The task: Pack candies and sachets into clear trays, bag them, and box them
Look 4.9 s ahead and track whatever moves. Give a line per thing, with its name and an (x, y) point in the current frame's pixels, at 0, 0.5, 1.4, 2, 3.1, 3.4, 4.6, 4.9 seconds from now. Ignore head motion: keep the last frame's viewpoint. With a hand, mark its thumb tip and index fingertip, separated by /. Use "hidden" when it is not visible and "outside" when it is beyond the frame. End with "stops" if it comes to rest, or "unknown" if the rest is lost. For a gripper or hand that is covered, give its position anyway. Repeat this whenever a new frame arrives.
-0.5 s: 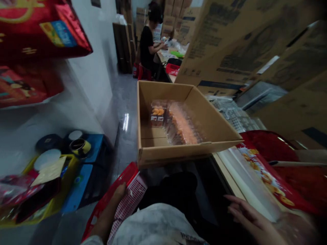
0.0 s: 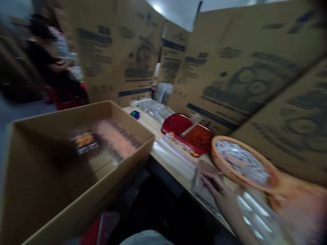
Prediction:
clear tray with mango-shaped candies: hidden (256, 166) (248, 180) (215, 163) (202, 160) (199, 156) (181, 146) (181, 145)
pair of white and red sachets: hidden hidden hidden hidden (200, 155) (197, 155) (176, 148) (176, 147)
right hand: (204, 180)/(202, 175) (269, 188)/(271, 178) (292, 192)/(289, 179) (267, 169)/(264, 167) (205, 150)/(201, 154) (209, 150)/(206, 151) (197, 146)/(195, 144) (198, 142)/(197, 140)

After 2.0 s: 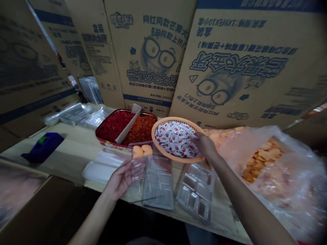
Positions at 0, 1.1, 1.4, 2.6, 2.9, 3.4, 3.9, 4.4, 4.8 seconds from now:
clear tray with mango-shaped candies: (139, 170) (124, 177) (121, 173) (102, 167) (101, 166) (100, 168) (98, 169) (96, 171) (95, 171)
pair of white and red sachets: hidden (119, 173) (125, 167) (107, 165) (106, 165) (105, 164) (105, 165) (103, 166) (102, 167)
small bunch of orange gummies: hidden hidden hidden hidden (132, 145) (115, 170) (96, 180) (105, 182) (103, 182)
left hand: (132, 165)/(135, 156) (116, 168)/(121, 159) (111, 168)/(116, 158) (92, 169)/(95, 159) (90, 167)/(94, 159) (90, 168)/(93, 159) (90, 168)/(93, 160) (88, 169)/(90, 161) (87, 170)/(90, 162)
right hand: (192, 140)/(191, 137) (122, 164)/(122, 169) (132, 155)/(134, 156) (139, 143)/(137, 142) (130, 145)/(131, 142) (116, 166)/(114, 165) (98, 182)/(90, 184) (118, 169)/(117, 168) (111, 171)/(111, 170)

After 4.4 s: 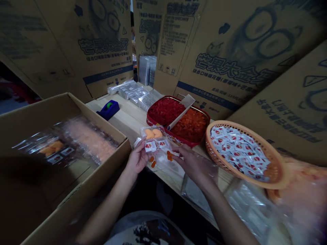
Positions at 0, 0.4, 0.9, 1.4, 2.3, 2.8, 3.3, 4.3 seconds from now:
clear tray with mango-shaped candies: (157, 148) (157, 148) (156, 148) (157, 148) (161, 155) (160, 153) (158, 151) (156, 146)
pair of white and red sachets: (156, 145) (156, 145) (155, 145) (155, 145) (160, 151) (159, 149) (157, 148) (155, 144)
single orange gummy: hidden hidden hidden hidden (253, 211) outside hidden hidden
left hand: (145, 143)/(146, 137) (145, 143)/(146, 137) (144, 143)/(146, 136) (144, 143)/(145, 136) (150, 150)/(152, 140) unknown
right hand: (173, 155)/(172, 153) (170, 154)/(169, 153) (169, 157)/(168, 157) (180, 140)/(179, 137) (265, 220)/(254, 213) outside outside (184, 148)/(182, 145)

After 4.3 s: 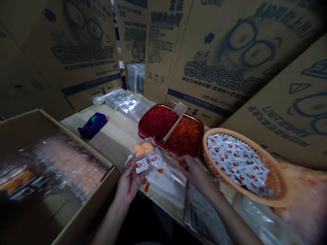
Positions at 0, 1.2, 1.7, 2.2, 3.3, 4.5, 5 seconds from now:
clear tray with mango-shaped candies: (150, 165) (151, 168) (154, 177) (160, 182) (161, 182) (164, 183) (159, 189)
pair of white and red sachets: (148, 163) (147, 164) (152, 173) (158, 177) (160, 177) (162, 179) (158, 184)
small bunch of orange gummies: (149, 181) (149, 183) (151, 199) (157, 202) (157, 201) (163, 202) (159, 206)
single orange gummy: (181, 163) hidden hidden hidden hidden (180, 203) (176, 209)
dark red gummies: hidden (156, 156) (163, 202) (167, 201) (170, 202) (170, 205) (166, 211)
left hand: (136, 162)/(135, 153) (134, 163)/(136, 155) (138, 174)/(139, 162) (144, 178)/(145, 163) (146, 176)/(147, 163) (147, 178)/(148, 165) (145, 182)/(145, 169)
right hand: (182, 165)/(179, 160) (159, 155)/(157, 157) (164, 196)/(157, 197) (167, 194)/(163, 197) (175, 200)/(172, 197) (204, 186)/(196, 179) (203, 177)/(200, 169)

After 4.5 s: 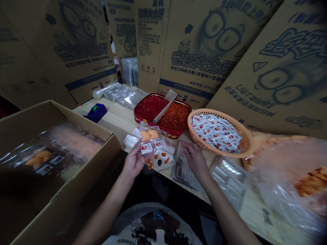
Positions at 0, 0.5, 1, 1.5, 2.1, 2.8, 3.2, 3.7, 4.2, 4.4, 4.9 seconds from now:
clear tray with mango-shaped candies: (154, 148) (151, 153) (150, 153) (149, 153) (149, 154) (150, 156) (159, 160) (157, 165) (188, 161) (194, 166) (200, 170)
pair of white and red sachets: (153, 146) (150, 150) (149, 151) (148, 151) (148, 152) (149, 153) (156, 157) (157, 161) (189, 158) (195, 162) (201, 166)
small bunch of orange gummies: (154, 161) (151, 164) (150, 165) (149, 165) (149, 165) (149, 167) (153, 174) (151, 176) (179, 169) (184, 174) (189, 176)
single orange gummy: (167, 161) (163, 165) (162, 166) (161, 166) (161, 166) (161, 168) (168, 177) (166, 182) (192, 182) (200, 188) (205, 192)
dark red gummies: (159, 163) (156, 166) (155, 167) (154, 167) (154, 167) (154, 170) (155, 175) (156, 181) (183, 176) (190, 181) (194, 184)
clear plastic tray lid: (188, 165) (188, 165) (188, 165) (188, 165) (186, 167) (186, 167) (162, 166) (156, 164) (189, 161) (196, 166) (202, 170)
clear plastic bag: (134, 141) (134, 141) (134, 141) (134, 141) (134, 141) (134, 141) (134, 141) (134, 141) (134, 141) (134, 141) (162, 146)
left hand: (141, 145)/(142, 138) (139, 148)/(140, 140) (138, 149)/(140, 141) (138, 150)/(139, 142) (138, 150)/(139, 142) (138, 150)/(140, 143) (144, 152)/(147, 145) (148, 156)/(148, 147) (162, 139)/(162, 138) (159, 141)/(160, 139) (159, 137)/(159, 138)
right hand: (184, 147)/(180, 145) (188, 147)/(187, 142) (184, 146)/(184, 140) (181, 146)/(184, 141) (186, 146)/(186, 142) (189, 146)/(188, 148) (153, 135)/(154, 137) (157, 137)/(159, 131) (196, 153)/(194, 151) (203, 158)/(202, 152) (210, 162)/(208, 157)

